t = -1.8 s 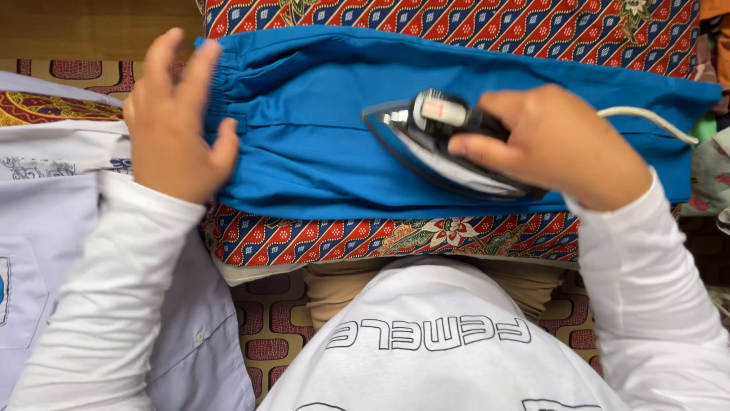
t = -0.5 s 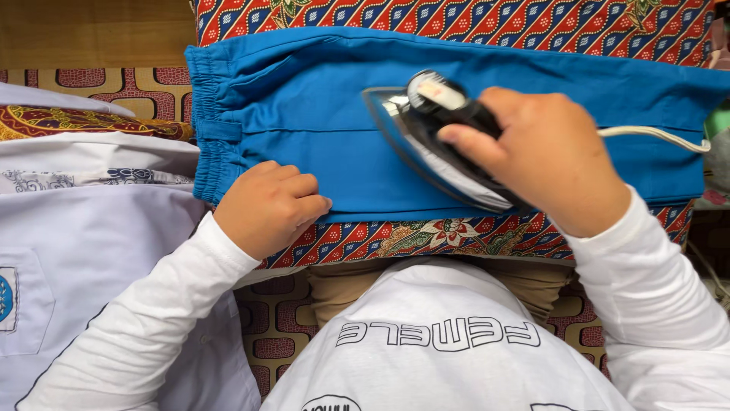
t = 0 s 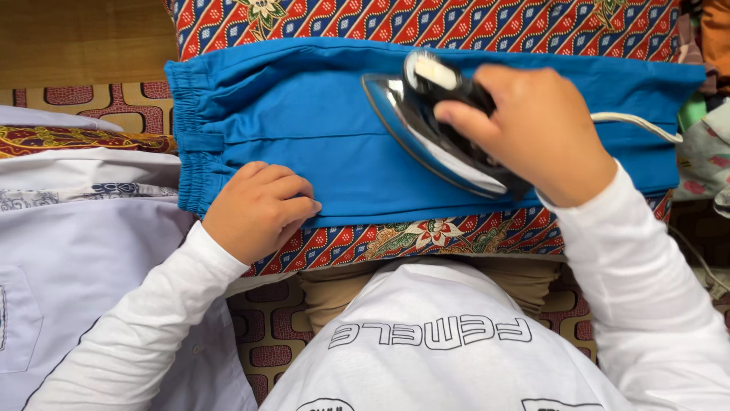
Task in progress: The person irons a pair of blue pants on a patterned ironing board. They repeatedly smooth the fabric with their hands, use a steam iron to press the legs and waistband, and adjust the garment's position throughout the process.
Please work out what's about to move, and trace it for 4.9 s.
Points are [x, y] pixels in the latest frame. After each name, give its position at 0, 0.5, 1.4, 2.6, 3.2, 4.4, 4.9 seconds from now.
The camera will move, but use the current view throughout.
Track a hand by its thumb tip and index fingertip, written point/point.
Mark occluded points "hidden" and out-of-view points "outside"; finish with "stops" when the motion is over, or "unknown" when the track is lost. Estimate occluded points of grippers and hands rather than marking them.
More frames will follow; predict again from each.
blue pants: [354, 131] [354, 131] [354, 131] [354, 131] [354, 131] [429, 124] [403, 123]
black and chrome iron: [451, 128] [550, 142] [626, 124] outside outside outside outside
left hand: [306, 217]/[314, 212] [320, 223]/[316, 208] [410, 196]/[402, 146] [409, 187]/[397, 143] [409, 186]/[402, 151] [330, 130]/[324, 86] [245, 108]/[230, 62]
right hand: [446, 119]/[482, 112] [532, 126]/[562, 125] [570, 113]/[609, 125] [729, 153]/[729, 179] [728, 145]/[724, 171] [573, 77]/[565, 50] [603, 99]/[603, 72]

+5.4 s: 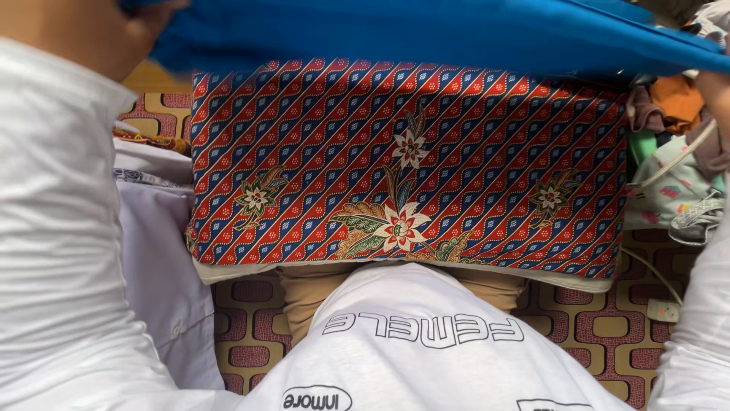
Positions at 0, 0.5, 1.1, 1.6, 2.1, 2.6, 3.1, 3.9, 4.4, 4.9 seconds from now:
blue pants: [411, 29] [392, 104] [392, 110] [360, 101] [355, 116] [357, 120] [296, 90] [352, 99] [352, 124] [356, 132]
left hand: [171, 25]/[142, 0] [188, 177]/[202, 173] [382, 196]/[389, 179] [539, 194]/[548, 173] [563, 179]/[573, 153] [277, 109]/[258, 106] outside [387, 175]/[388, 151] [389, 193]/[387, 188] [357, 54]/[345, 50]
right hand: [634, 118]/[636, 110] [622, 178]/[613, 176] [644, 195]/[632, 182] [616, 184]/[630, 169] [597, 172]/[625, 157] [372, 177]/[394, 90] [279, 198]/[229, 153] [598, 95]/[586, 83] [614, 108]/[620, 98] [555, 116]/[561, 94]

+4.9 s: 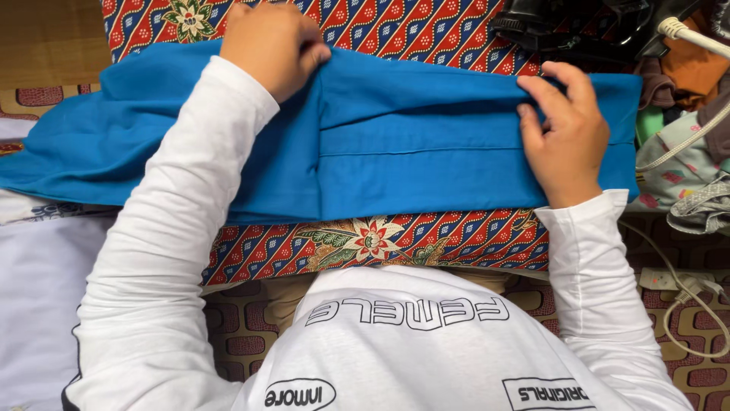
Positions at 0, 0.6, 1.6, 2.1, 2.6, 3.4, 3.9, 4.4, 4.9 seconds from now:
blue pants: [331, 131] [329, 127] [326, 119] [325, 115] [324, 112] [324, 112] [324, 112] [315, 119] [338, 112]
black and chrome iron: [570, 25] [570, 25] [570, 25] [570, 25] [570, 25] [570, 25] [570, 25] [539, 21] [523, 20]
left hand: [325, 53]/[313, 49] [287, 62]/[270, 46] unknown
right hand: [521, 105]/[524, 82] [521, 109]/[517, 98] [454, 166]/[443, 140] [380, 220]/[373, 158] [427, 199]/[430, 142] [540, 151]/[563, 107] [490, 144]/[535, 87] [556, 68]/[545, 36] [516, 77]/[526, 50]

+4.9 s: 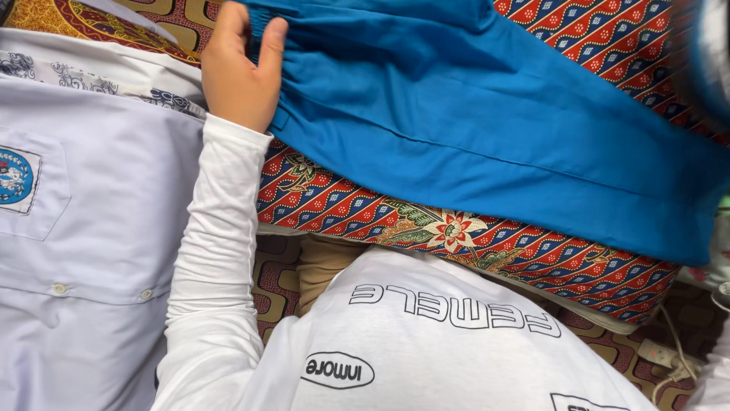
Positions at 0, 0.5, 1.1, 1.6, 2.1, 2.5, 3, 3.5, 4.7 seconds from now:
blue pants: [439, 103] [378, 73] [365, 79] [444, 87] stops
black and chrome iron: [705, 63] [474, 114] [457, 97] [570, 136] [599, 91] [653, 158] [660, 159] outside outside
left hand: [286, 25]/[257, 36] [293, 34]/[278, 51] [290, 33]/[273, 39] [440, 175]/[447, 111] [445, 178]/[447, 105] [443, 180]/[445, 106] [455, 180]/[466, 114] stops
right hand: [635, 120]/[656, 96] [477, 128]/[511, 91] [458, 111]/[496, 83] [563, 146]/[606, 128] [571, 78]/[630, 70] [616, 146]/[656, 144] [621, 174]/[659, 162] [727, 227]/outside outside

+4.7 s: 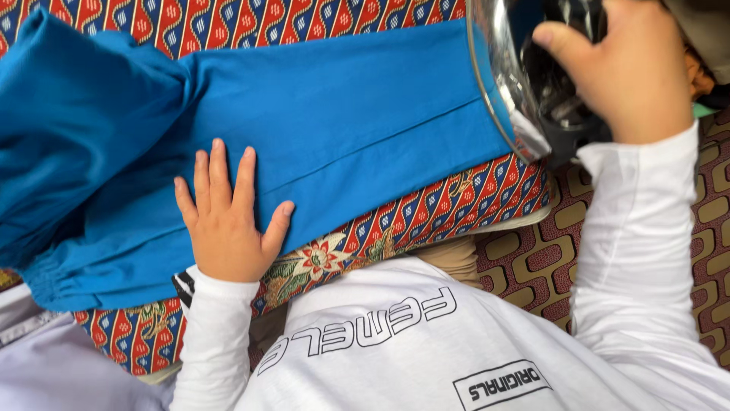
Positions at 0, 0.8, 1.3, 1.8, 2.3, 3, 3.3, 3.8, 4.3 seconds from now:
blue pants: [228, 126] [228, 126] [224, 147] [255, 132] [238, 133] [259, 119] [253, 116] [249, 131] [225, 141]
black and chrome iron: [536, 74] [419, 156] [304, 178] [254, 218] [217, 243] [220, 241] [173, 244] [350, 178] [393, 172]
left hand: [290, 203]/[249, 152] [293, 242]/[288, 230] [57, 279]/[19, 288] [70, 257]/[69, 257] [81, 254]/[77, 250] [90, 237]/[89, 264] [80, 240]/[81, 258] [79, 247]/[76, 256] [261, 289]/[231, 241]
right hand: [541, 35]/[574, 30] [433, 185]/[446, 129] [327, 195]/[337, 144] [263, 240]/[274, 190] [234, 253]/[245, 216] [229, 249]/[253, 215] [188, 255]/[214, 219] [358, 176]/[376, 145] [412, 177]/[421, 152]

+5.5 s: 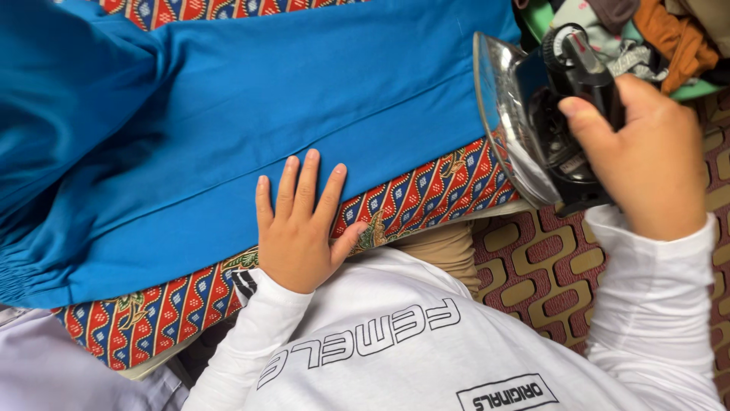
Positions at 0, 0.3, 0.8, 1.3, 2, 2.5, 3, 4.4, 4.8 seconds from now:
black and chrome iron: [547, 120] [531, 80] [320, 75] [269, 84] [316, 76] [313, 105] [334, 117] [380, 75] [417, 76]
left hand: [366, 222]/[340, 167] [362, 224]/[336, 171] [323, 217]/[305, 197] [311, 216]/[294, 199] [311, 215]/[295, 199] [309, 213]/[292, 198] stops
right hand: [570, 104]/[594, 101] [538, 79]/[561, 55] [323, 69]/[346, 43] [258, 73]/[294, 48] [310, 62]/[351, 46] [319, 101]/[347, 74] [339, 117]/[361, 88] [375, 58]/[416, 50] [418, 61]/[453, 47]

